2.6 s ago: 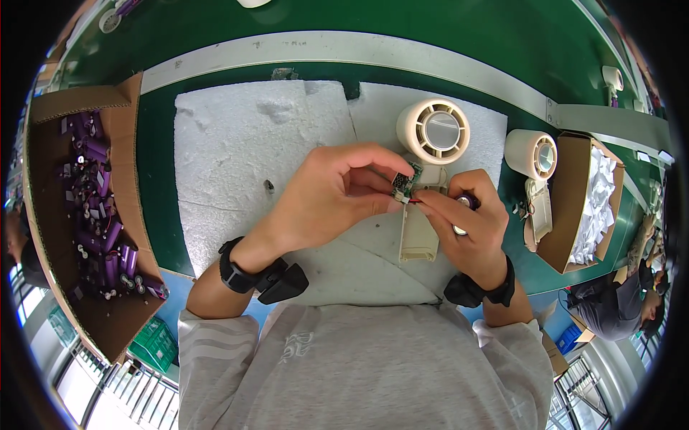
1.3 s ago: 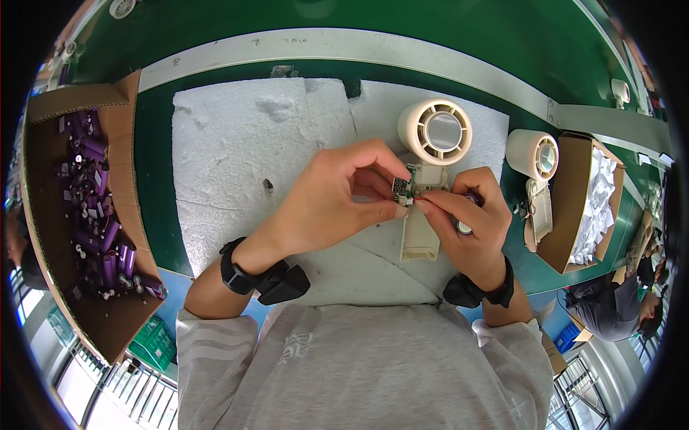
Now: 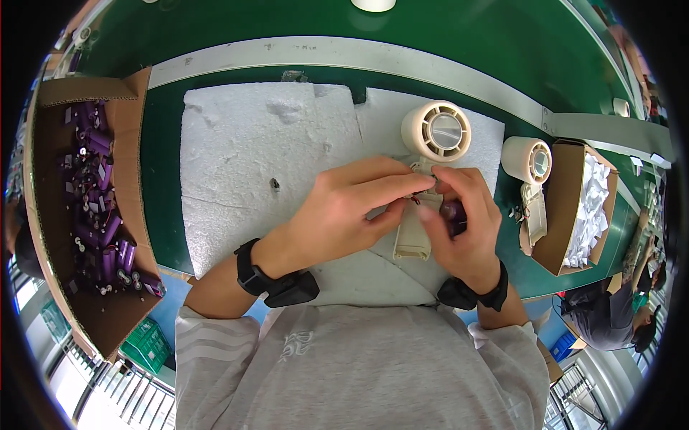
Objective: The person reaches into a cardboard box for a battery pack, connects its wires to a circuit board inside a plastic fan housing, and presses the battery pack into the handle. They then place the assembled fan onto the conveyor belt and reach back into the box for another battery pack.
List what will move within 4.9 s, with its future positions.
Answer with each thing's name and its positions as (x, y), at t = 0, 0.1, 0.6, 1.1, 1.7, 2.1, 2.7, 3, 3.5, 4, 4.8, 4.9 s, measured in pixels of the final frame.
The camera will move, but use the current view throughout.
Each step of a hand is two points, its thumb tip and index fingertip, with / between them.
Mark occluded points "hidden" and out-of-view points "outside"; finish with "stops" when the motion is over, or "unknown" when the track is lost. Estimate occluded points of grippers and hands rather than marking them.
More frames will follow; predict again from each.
left hand: (398, 201)/(430, 184) (397, 200)/(431, 181) (394, 197)/(422, 174) (396, 200)/(415, 183) (399, 197)/(416, 184) unknown
right hand: (426, 205)/(434, 168) (433, 198)/(443, 173) (420, 195)/(433, 168) (421, 199)/(432, 173) (418, 195)/(428, 168) (418, 197)/(428, 170) (424, 198)/(431, 175) (429, 200)/(435, 181) (429, 204)/(425, 187) (431, 203)/(429, 186) (433, 204)/(454, 191) (428, 224)/(444, 195)

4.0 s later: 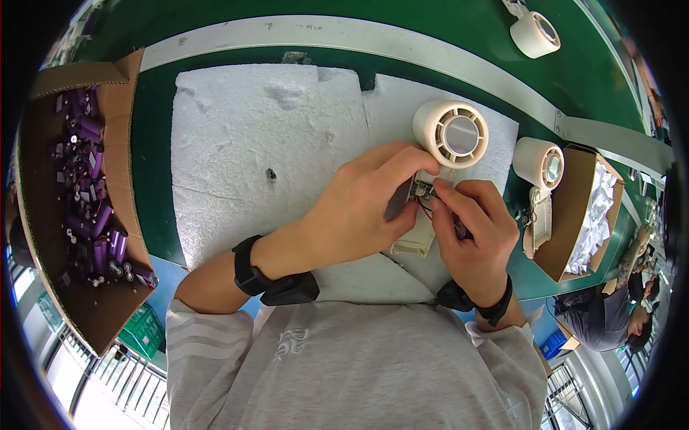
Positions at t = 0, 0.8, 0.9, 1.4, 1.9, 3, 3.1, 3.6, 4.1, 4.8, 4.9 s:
cream plastic fan housing: (437, 174) (438, 179) (435, 178) (420, 142) (416, 149) (416, 139) (418, 139) (415, 128) (407, 129) stops
purple battery pack: (462, 228) (472, 217) (472, 219) (468, 191) (454, 189) (453, 178) (455, 178) (458, 176) (443, 212) (407, 219) (403, 218)
small green circuit board: (424, 189) (436, 192) (433, 192) (414, 162) (411, 164) (412, 146) (416, 146) (415, 137) (407, 136) (412, 142) (410, 141)
left hand: (409, 202)/(434, 171) (412, 201)/(442, 194) (412, 201)/(443, 191) (389, 171)/(428, 157) (387, 176)/(418, 159) (399, 155)/(421, 140) (402, 154)/(426, 140) (397, 141)/(426, 126) (399, 148)/(421, 125) (404, 156)/(415, 133) (402, 155)/(415, 134)
right hand: (438, 201)/(438, 184) (440, 202)/(463, 191) (433, 223)/(452, 193) (462, 207)/(464, 171) (462, 205)/(467, 195) (470, 183)/(473, 176) (480, 188)/(483, 181) (523, 210)/(540, 165) (437, 225)/(426, 144) (409, 236)/(403, 183) (402, 239)/(395, 188)

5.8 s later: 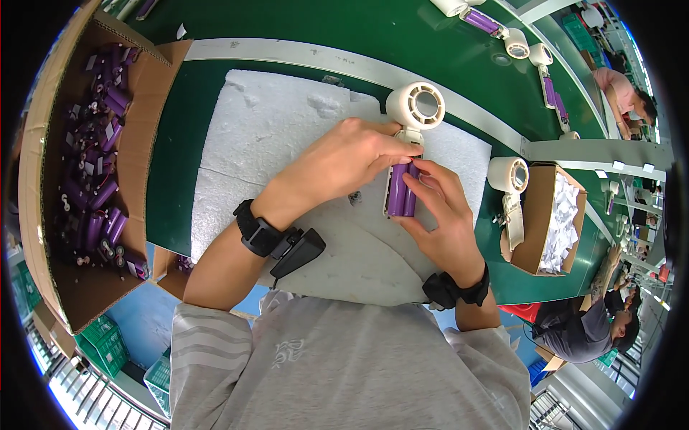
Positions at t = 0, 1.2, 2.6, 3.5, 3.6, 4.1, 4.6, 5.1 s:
cream plastic fan housing: (409, 145) (417, 139) (463, 8) stops
purple battery pack: (403, 189) (410, 181) (462, 20) stops
cream plastic fan housing: hidden hidden (491, 9) (398, 175) (392, 174) (397, 177) (403, 181) (426, 178)
purple battery pack: hidden hidden hidden hidden hidden (110, 95) (459, 193) (443, 198)
small green circuit board: hidden hidden hidden (371, 171) (371, 171) (371, 171) (372, 179) (386, 172)
left hand: (402, 161)/(419, 147) (400, 187)/(425, 146) (391, 96)/(387, 70) (243, 86)/(243, 62) (143, 90)/(141, 72) (115, 107)/(102, 86) (383, 218)/(399, 171) (395, 196)/(398, 179)
right hand: (399, 219)/(405, 182) (402, 212)/(414, 157) (486, 21)/outside (428, 173)/(443, 135) (424, 172)/(439, 134) (430, 176)/(443, 142) (444, 193)/(441, 175) (421, 193)/(442, 182)

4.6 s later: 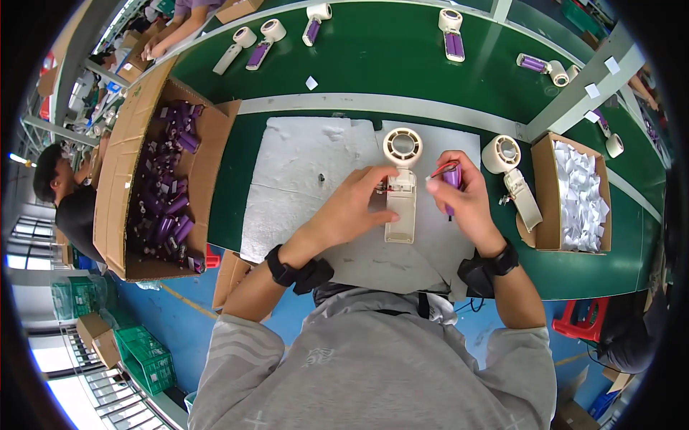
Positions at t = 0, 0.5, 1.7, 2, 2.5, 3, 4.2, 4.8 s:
cream plastic fan housing: (402, 181) (415, 172) stops
purple battery pack: (451, 181) (444, 192) (433, 204) (433, 205) (449, 189) (452, 203) (442, 205) (441, 207)
small green circuit board: (381, 187) (395, 181) (403, 188) (405, 191) (404, 191) (409, 183) stops
left hand: (393, 215)/(394, 171) (401, 196)/(401, 182) (399, 201)/(411, 192) (407, 195)/(413, 188) (416, 204)/(411, 193) (415, 187)/(412, 186) (400, 193)/(410, 177) (398, 196)/(410, 177)
right hand: (435, 181)/(434, 170) (426, 192)/(437, 176) (418, 200)/(424, 193) (417, 200)/(422, 191) (430, 189)/(428, 172) (429, 194)/(425, 182) (419, 201)/(416, 191) (419, 202)/(417, 192)

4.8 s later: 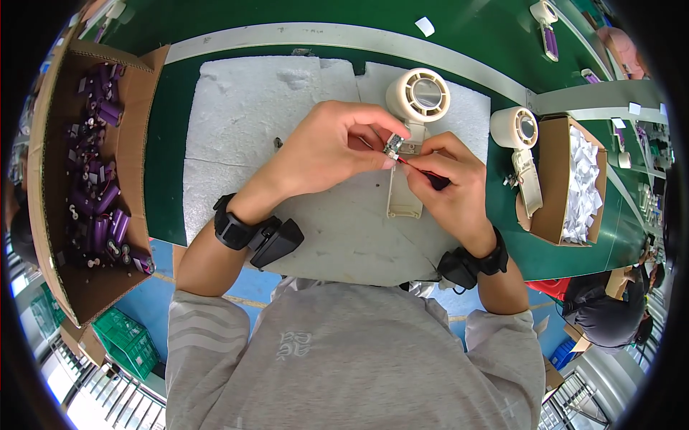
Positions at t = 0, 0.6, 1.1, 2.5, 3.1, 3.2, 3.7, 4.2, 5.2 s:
cream plastic fan housing: (411, 139) (411, 139) (411, 139) (411, 139) (410, 139) (410, 140) (409, 140) (410, 140) (398, 122)
purple battery pack: (438, 181) (438, 181) (433, 177) (435, 175) (437, 176) (437, 176) (444, 170) (443, 176) (439, 151)
small green circuit board: (394, 145) (395, 141) (412, 144) (414, 140) (409, 148) (409, 147) (408, 145) (412, 148) (399, 131)
left hand: (386, 165)/(404, 140) (388, 163)/(406, 139) (394, 156)/(414, 131) (394, 161)/(412, 130) (393, 163)/(411, 133) (393, 161)/(411, 133) (396, 155)/(410, 133) (405, 147)/(420, 141) (387, 142)/(406, 122)
right hand: (410, 170)/(408, 158) (408, 168)/(408, 160) (411, 156)/(423, 130) (418, 148)/(423, 130) (418, 156)/(417, 139) (418, 156)/(417, 138) (420, 152)/(422, 137) (421, 152)/(430, 136) (448, 163)/(455, 154)

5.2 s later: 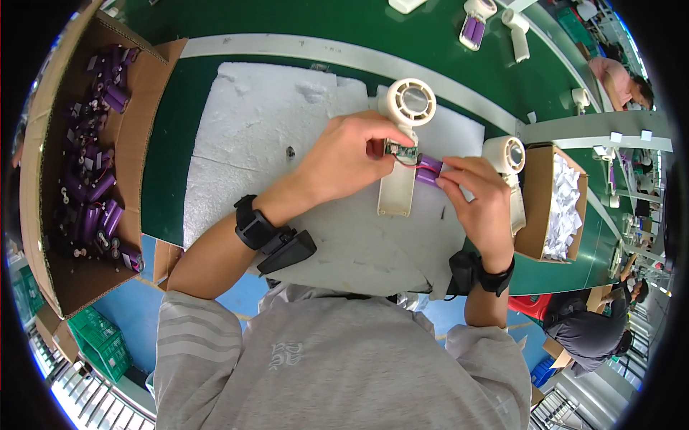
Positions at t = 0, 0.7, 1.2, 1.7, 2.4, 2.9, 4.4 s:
purple battery pack: (435, 172) (437, 171) (433, 170) (437, 171) (429, 172) (427, 204) (397, 193)
right hand: (442, 184)/(449, 175) (450, 179)/(450, 174) (445, 181)/(447, 179) (452, 183)/(455, 178) (430, 178)/(429, 146) (430, 210)/(410, 154) (395, 226)/(398, 182)

